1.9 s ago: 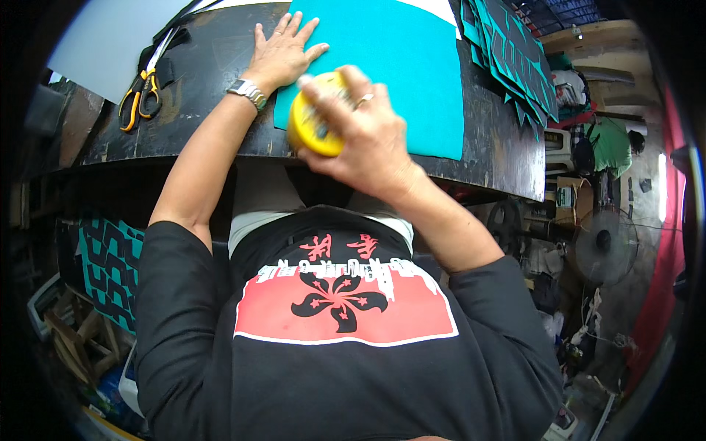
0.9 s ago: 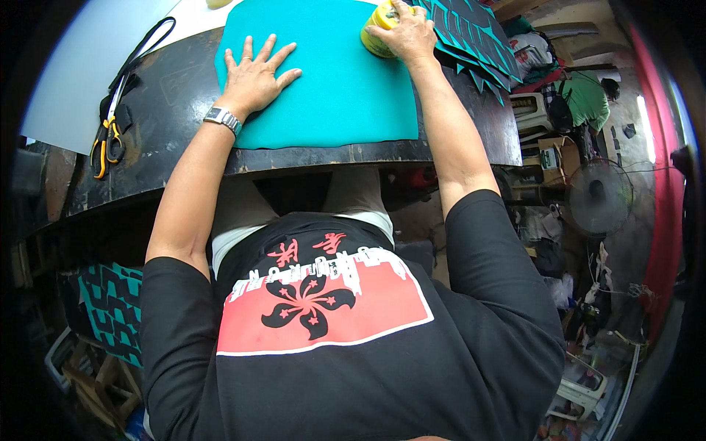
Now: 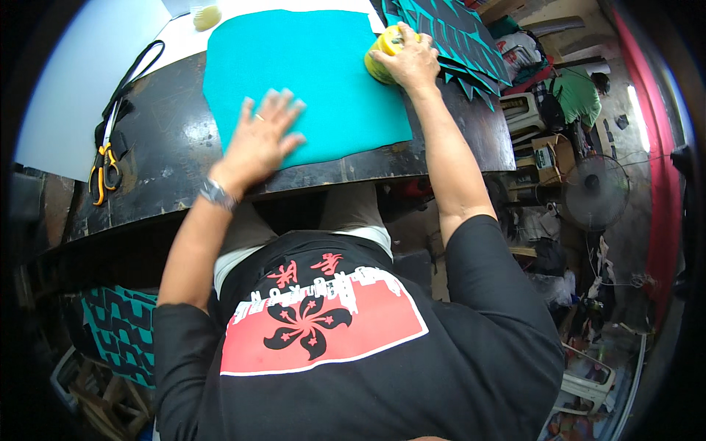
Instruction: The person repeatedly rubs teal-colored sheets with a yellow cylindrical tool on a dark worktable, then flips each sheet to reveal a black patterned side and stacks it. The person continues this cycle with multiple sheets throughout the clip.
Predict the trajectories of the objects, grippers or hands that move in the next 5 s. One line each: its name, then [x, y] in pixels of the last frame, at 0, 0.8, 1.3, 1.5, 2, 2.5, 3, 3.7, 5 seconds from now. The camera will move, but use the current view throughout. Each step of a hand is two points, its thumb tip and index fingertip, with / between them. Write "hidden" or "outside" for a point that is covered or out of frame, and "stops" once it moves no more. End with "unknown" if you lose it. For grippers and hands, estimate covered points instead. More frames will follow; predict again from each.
yellow cylindrical tool: [387, 55] [361, 41] [454, 113] [455, 112] [455, 112] [455, 112] [455, 112] [452, 107] [462, 122]
teal sheet with solid black panels: [306, 86] [296, 89] [301, 103] [295, 94] [472, 9] [448, 22] stops
teal tabbed sheet with black U-shapes: [119, 333] [119, 333] [119, 333] [119, 333] [119, 333] [119, 333] [119, 333] [130, 339] [172, 250]
left hand: [298, 139]/[298, 105] [314, 196]/[311, 124] [275, 179]/[296, 158] [268, 148]/[281, 134] [284, 168]/[294, 156] [292, 171]/[298, 159] [297, 181]/[301, 172] [170, 297]/[143, 320] unknown
right hand: [373, 53]/[401, 24] [346, 37]/[373, 10] [438, 106]/[487, 73] [369, 181]/[369, 115] [528, 57]/[525, 51] [453, 42]/[446, 44] [462, 57]/[471, 66] [468, 85]/[480, 78] [292, 150]/[280, 118]

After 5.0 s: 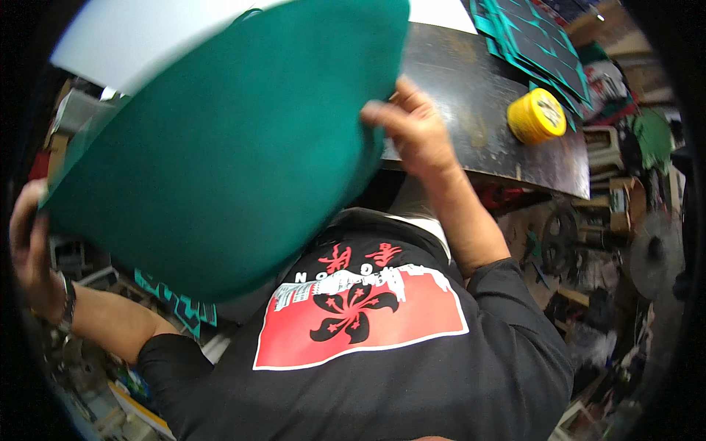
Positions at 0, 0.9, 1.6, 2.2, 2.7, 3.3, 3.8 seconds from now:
yellow cylindrical tool: [536, 117] [532, 118] [282, 23] [478, 45] [249, 17] [406, 26] [354, 36]
teal tabbed sheet with black U-shapes: [232, 149] [375, 96] [380, 90] [381, 90] [371, 76] [364, 89] [369, 96]
left hand: [42, 214]/[46, 187] [393, 150]/[392, 105] [409, 171]/[410, 129] [407, 165]/[407, 122] [403, 147]/[398, 115] [407, 164]/[408, 122] [408, 160]/[404, 118]
right hand: [371, 115]/[364, 85] [526, 108]/[554, 95] [288, 46]/[296, 9] [462, 39]/[488, 20] [249, 42]/[253, 9] [387, 23]/[414, 2] [345, 50]/[359, 12]

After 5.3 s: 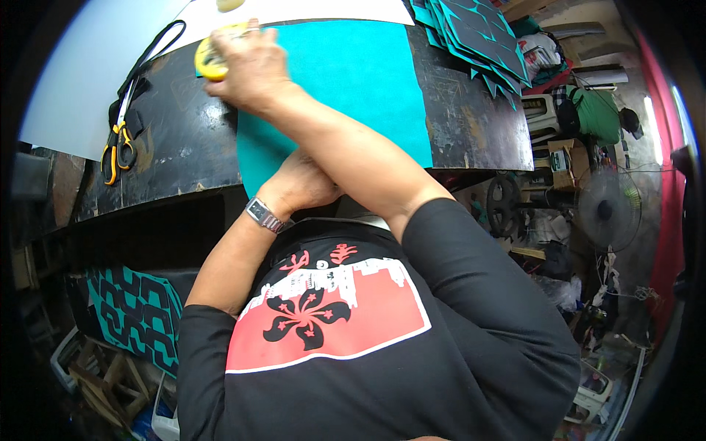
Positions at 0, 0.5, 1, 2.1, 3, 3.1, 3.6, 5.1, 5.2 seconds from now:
yellow cylindrical tool: [218, 58] [434, 94] [222, 83] [409, 67] [209, 45] [269, 27] [397, 48] [445, 95] [422, 86]
teal tabbed sheet with black U-shapes: [334, 101] [333, 101] [336, 98] [327, 63] [310, 52] [317, 51] [317, 66] [319, 77] [321, 75]
left hand: [357, 179]/[365, 148] [337, 181]/[366, 148] [344, 176]/[361, 148] [256, 25]/[256, 19] [322, 125]/[331, 89] [323, 123]/[328, 90] [261, 52]/[268, 30] [258, 53]/[266, 31] unknown
right hand: [218, 86]/[226, 35] [413, 97]/[444, 64] [223, 116]/[219, 61] [384, 77]/[418, 42] [206, 71]/[208, 25] [258, 50]/[270, 10] [382, 52]/[403, 19] [422, 93]/[454, 63] [398, 93]/[429, 59]

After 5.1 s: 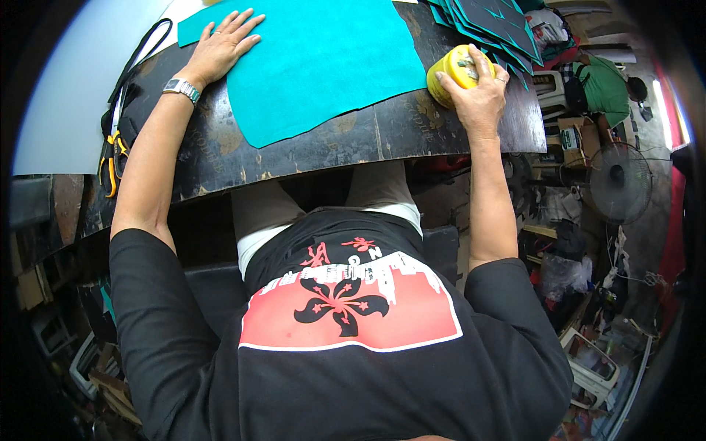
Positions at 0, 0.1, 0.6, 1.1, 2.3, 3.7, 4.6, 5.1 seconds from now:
yellow cylindrical tool: [456, 76] [432, 67] [260, 42] [223, 55] [395, 1] [332, 26] [471, 64] [498, 71]
teal tabbed sheet with black U-shapes: [320, 61] [322, 59] [333, 50] [330, 49] [320, 64] [296, 66] [324, 90] [328, 58]
right hand: [431, 75]/[464, 43] [406, 76]/[438, 39] [248, 77]/[246, 24] [221, 95]/[210, 43] outside [307, 43]/outside [450, 62]/[498, 33] [444, 74]/[441, 52]

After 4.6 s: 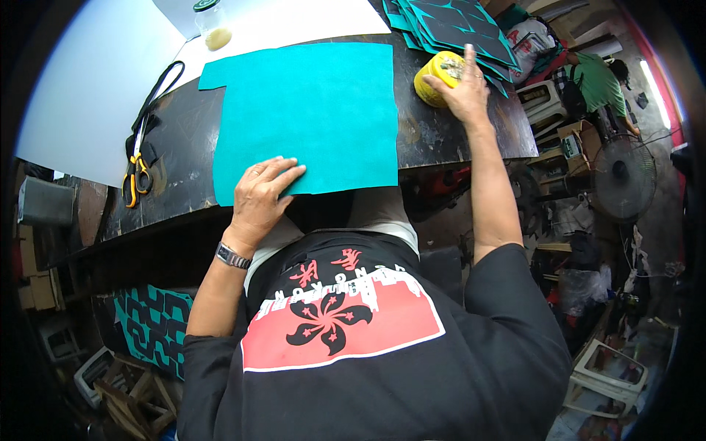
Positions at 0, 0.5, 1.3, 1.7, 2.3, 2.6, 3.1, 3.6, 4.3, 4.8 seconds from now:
teal tabbed sheet with black U-shapes: [307, 119] [298, 89] [303, 111] [434, 11] [461, 21] [460, 19] [443, 15] stops
right hand: [421, 82]/[461, 45] [398, 87]/[394, 70] [376, 104]/[372, 88] [499, 44]/[510, 33] [471, 46]/[470, 45] [468, 49]/[466, 51] [448, 46]/[466, 40] [422, 85]/[442, 60] [434, 75]/[459, 45] [439, 70]/[463, 46]

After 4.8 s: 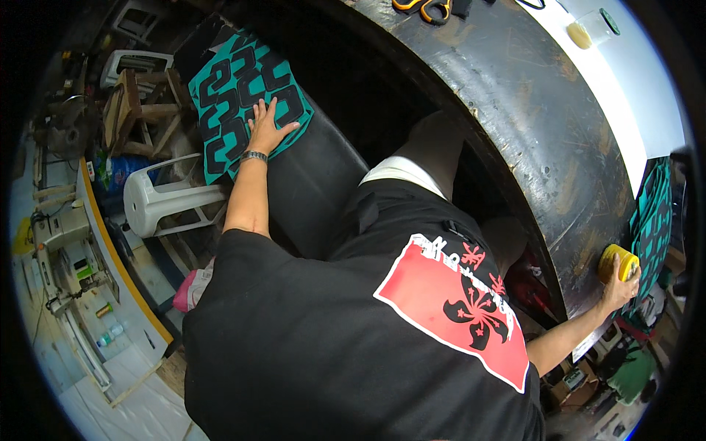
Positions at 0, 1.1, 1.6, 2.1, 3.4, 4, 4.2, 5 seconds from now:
yellow cylindrical tool: [618, 265] [617, 262] [618, 260] [618, 263] [577, 48] [634, 174] [580, 55] [646, 200]
teal sheet with black U-shapes: [245, 101] [240, 100] [187, 78] [562, 81] [577, 188] [582, 182] [583, 185] [578, 180]
left hand: [296, 126]/[274, 97] [277, 112]/[277, 102] [89, 97]/[81, 75] outside [522, 245]/[565, 204] [523, 240]/[569, 207] [522, 239]/[568, 201] [525, 239]/[569, 208]
right hand: [618, 256]/[639, 266] [618, 253]/[639, 263] [619, 248]/[639, 259] [619, 252]/[639, 262] [559, 53]/[585, 41] [628, 159]/[645, 162] [546, 57]/[575, 44] [633, 189]/[661, 199]

